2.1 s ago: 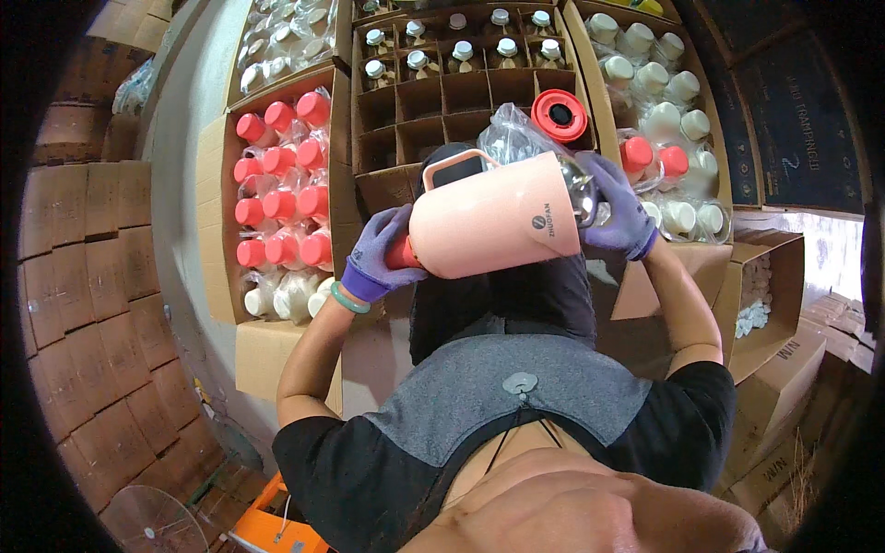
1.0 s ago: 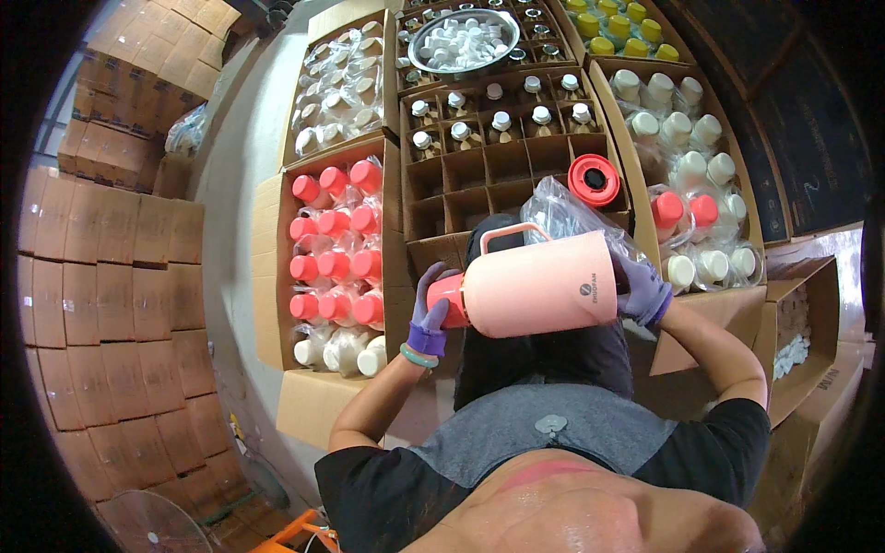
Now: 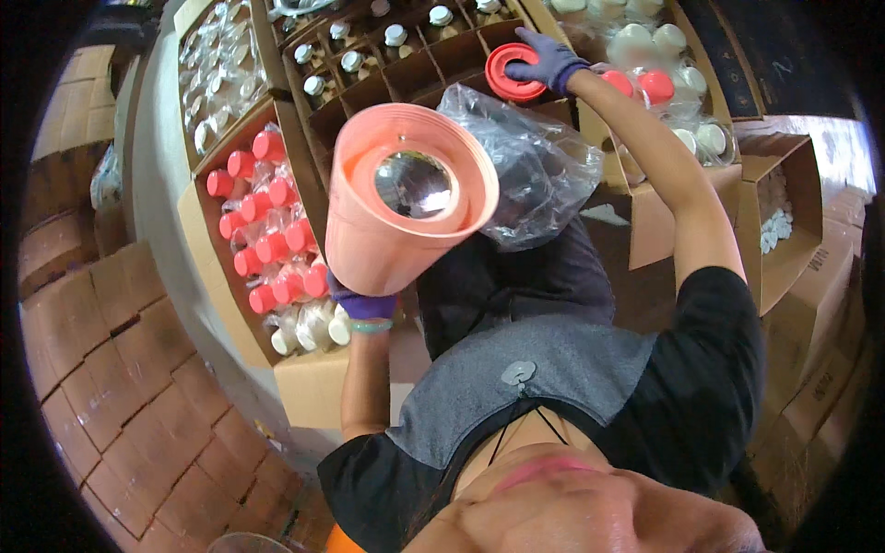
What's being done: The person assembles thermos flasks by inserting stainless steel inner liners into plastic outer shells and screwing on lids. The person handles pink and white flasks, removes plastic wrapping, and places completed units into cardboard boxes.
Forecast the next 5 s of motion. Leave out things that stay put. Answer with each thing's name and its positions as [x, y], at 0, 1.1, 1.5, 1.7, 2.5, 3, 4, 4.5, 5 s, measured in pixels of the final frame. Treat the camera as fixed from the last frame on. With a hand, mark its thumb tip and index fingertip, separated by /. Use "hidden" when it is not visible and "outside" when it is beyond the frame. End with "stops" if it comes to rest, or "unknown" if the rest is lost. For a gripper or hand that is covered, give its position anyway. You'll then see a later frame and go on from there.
pink thermos flask: [397, 205] [424, 209] [417, 216] [439, 242] [479, 256] [475, 232] [414, 230] [423, 238] [428, 257]
red screw-on base: [516, 72] [509, 180] [546, 177] [575, 181] [608, 185] [622, 172] [538, 207] [527, 217] [531, 253]
left hand: [342, 267]/[345, 238] [317, 259]/[330, 236] [267, 282]/[283, 239] [282, 304]/[266, 244] [371, 349]/[300, 291] [310, 340]/[308, 246] [298, 272]/[327, 235] [319, 266]/[349, 238] [330, 259]/[371, 236]
right hand: [505, 75]/[507, 35] [556, 232]/[471, 122] [567, 243]/[527, 92] [582, 164]/[520, 137] [589, 200]/[546, 138] [621, 193]/[558, 155] [574, 259]/[542, 160] [566, 241]/[544, 196] [578, 250]/[543, 253]

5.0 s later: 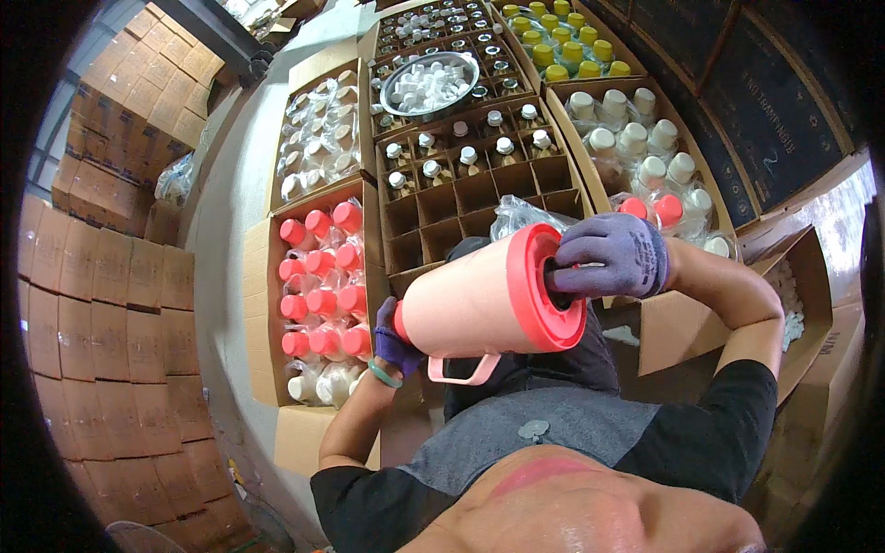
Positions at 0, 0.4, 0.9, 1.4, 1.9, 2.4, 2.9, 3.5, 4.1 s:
pink thermos flask: [473, 300] [453, 277] [468, 271] [454, 275] [416, 284] [414, 206] [452, 270] [474, 259] [498, 151]
red screw-on base: [549, 286] [538, 245] [574, 238] [547, 245] [517, 258] [514, 153] [525, 233] hidden hidden
clear plastic bag: [526, 217] [526, 217] [526, 217] [526, 217] [562, 268] [516, 276] [530, 295] [459, 283] [505, 191]
left hand: [389, 296]/[427, 291] [353, 316]/[373, 288] [323, 313]/[353, 263] [333, 304]/[357, 279] [317, 318]/[298, 291] [306, 275]/[324, 243] [357, 297]/[371, 278] [438, 283]/[390, 236] [531, 242]/[560, 171]
right hand: [583, 294]/[556, 281] [547, 248]/[546, 216] [572, 252]/[558, 225] [550, 255]/[547, 229] [575, 217]/[565, 205] [512, 260]/[504, 257] [556, 240]/[553, 237] [429, 385]/[416, 378] [532, 191]/[541, 177]

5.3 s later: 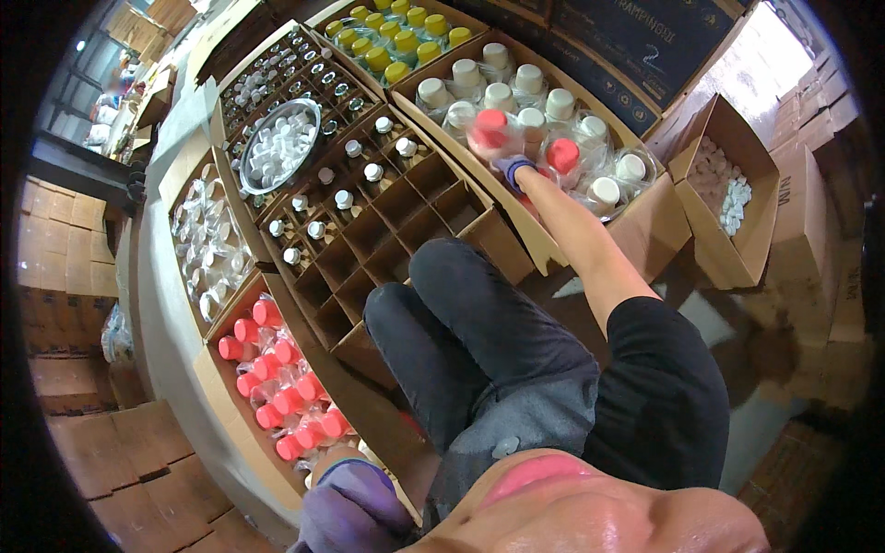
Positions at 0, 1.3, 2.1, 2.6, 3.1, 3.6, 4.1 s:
pink thermos flask: [492, 135] [510, 143] stops
white thermos flask: [531, 123] [531, 123] [541, 119] [542, 125] [551, 106] [453, 154] [359, 417]
clear plastic bag: [531, 138] [531, 138] [546, 133] [546, 140] [552, 119] [486, 144] [386, 392]
left hand: outside [432, 337]/[434, 310] [413, 301]/[414, 287] [411, 306]/[412, 292] [399, 311]/[403, 296] [427, 246]/[389, 208] [409, 399]/[322, 367]
right hand: [496, 153]/[509, 156] [571, 125]/[575, 116] [562, 119]/[560, 108] [569, 121]/[570, 116] [588, 96]/[589, 98] [523, 31]/[501, 38] [443, 394]/[406, 342]

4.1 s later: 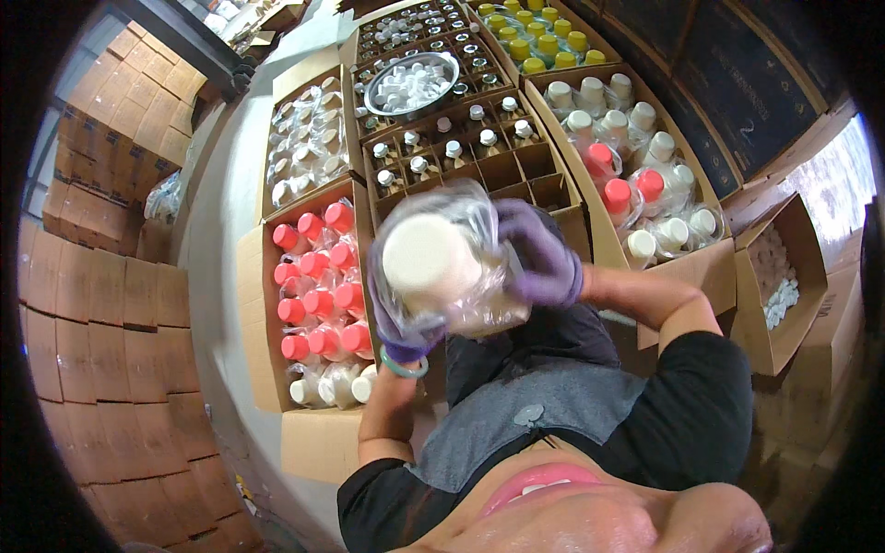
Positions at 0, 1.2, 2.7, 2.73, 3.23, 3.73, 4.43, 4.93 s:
white thermos flask: [442, 265] [438, 238] [498, 307] [509, 321] [527, 299] stops
clear plastic bag: [463, 270] [499, 179] [522, 263] stops
white screw-on base: hidden hidden [591, 167] [585, 164] [501, 196] [495, 184] [492, 174] [482, 165]
left hand: [462, 308]/[396, 251] [386, 293]/[355, 261] [406, 309]/[416, 292] [416, 314]/[424, 289] [457, 217]/[459, 182] [474, 209]/[478, 166] [481, 201]/[486, 158] [477, 192]/[467, 149]
right hand: [513, 286]/[497, 234] [503, 245]/[497, 223] [594, 225]/[586, 133] [590, 219]/[583, 128] [515, 250]/[496, 145] [523, 212]/[487, 143] [490, 190]/[475, 140] [502, 185]/[476, 125]

